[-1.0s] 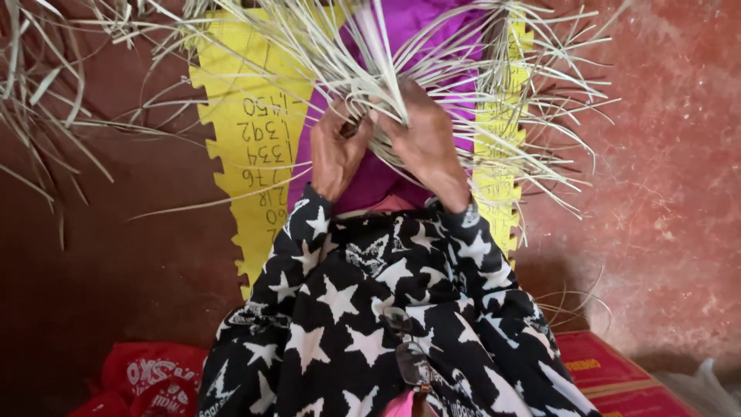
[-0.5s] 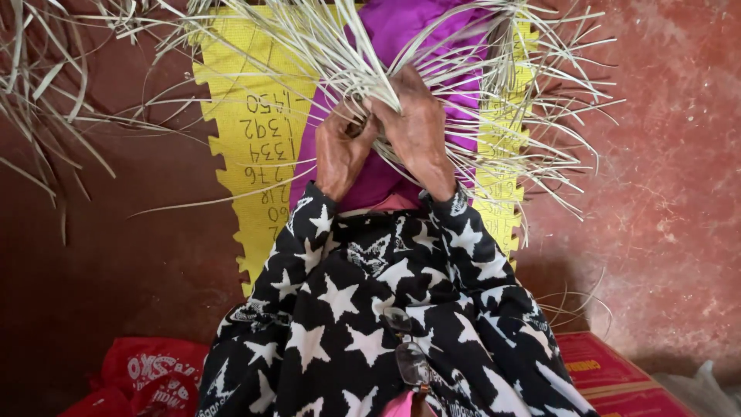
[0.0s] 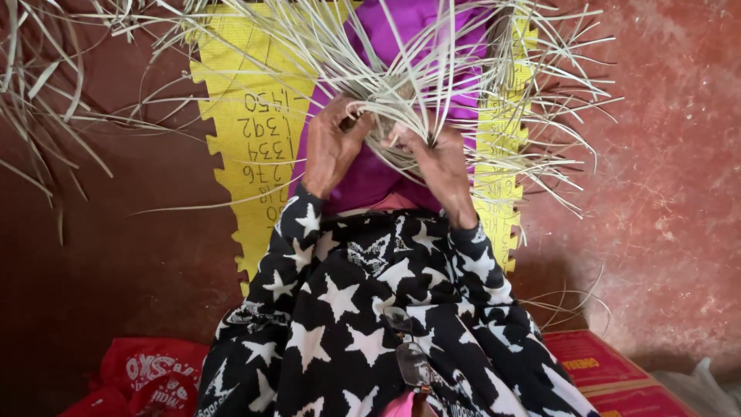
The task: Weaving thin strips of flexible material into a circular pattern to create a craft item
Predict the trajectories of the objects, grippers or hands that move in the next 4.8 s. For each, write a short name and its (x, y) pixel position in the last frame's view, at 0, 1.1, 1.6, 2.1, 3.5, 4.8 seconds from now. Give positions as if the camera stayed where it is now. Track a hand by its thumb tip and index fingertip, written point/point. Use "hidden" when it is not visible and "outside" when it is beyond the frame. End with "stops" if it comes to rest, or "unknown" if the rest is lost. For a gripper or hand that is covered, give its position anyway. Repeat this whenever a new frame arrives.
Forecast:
round woven straw piece with radiating strips: (388, 116) (389, 106) (393, 110) (395, 107) (389, 101) (391, 99)
left hand: (373, 115)/(369, 120) (375, 112)/(372, 112) (375, 116)/(369, 112) (373, 104)/(372, 105) (261, 14)/(269, 16) (365, 104)/(362, 102)
right hand: (392, 131)/(388, 134) (373, 112)/(371, 110) (377, 110)/(379, 121) (437, 144)/(467, 115) (389, 149)/(379, 116) (388, 156)/(382, 117)

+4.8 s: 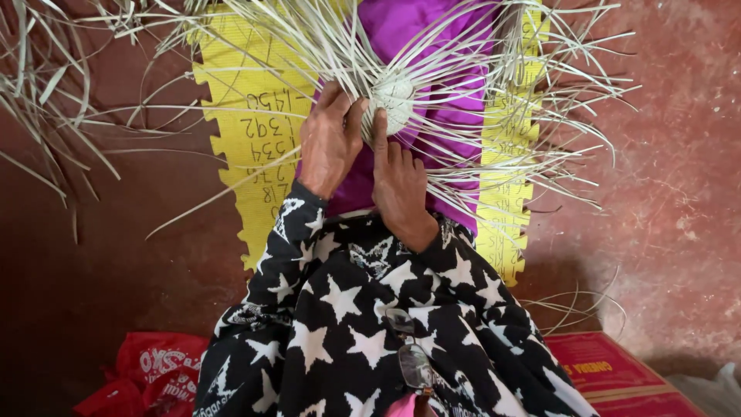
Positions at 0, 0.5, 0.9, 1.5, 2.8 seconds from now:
left hand: (363, 105)/(361, 102) (374, 98)/(373, 91) (343, 122)/(349, 117) (361, 109)/(354, 100) (374, 95)/(361, 82)
right hand: (389, 157)/(381, 118) (384, 158)/(381, 117) (386, 155)/(379, 115) (383, 154)/(380, 116) (296, 201)/(291, 195)

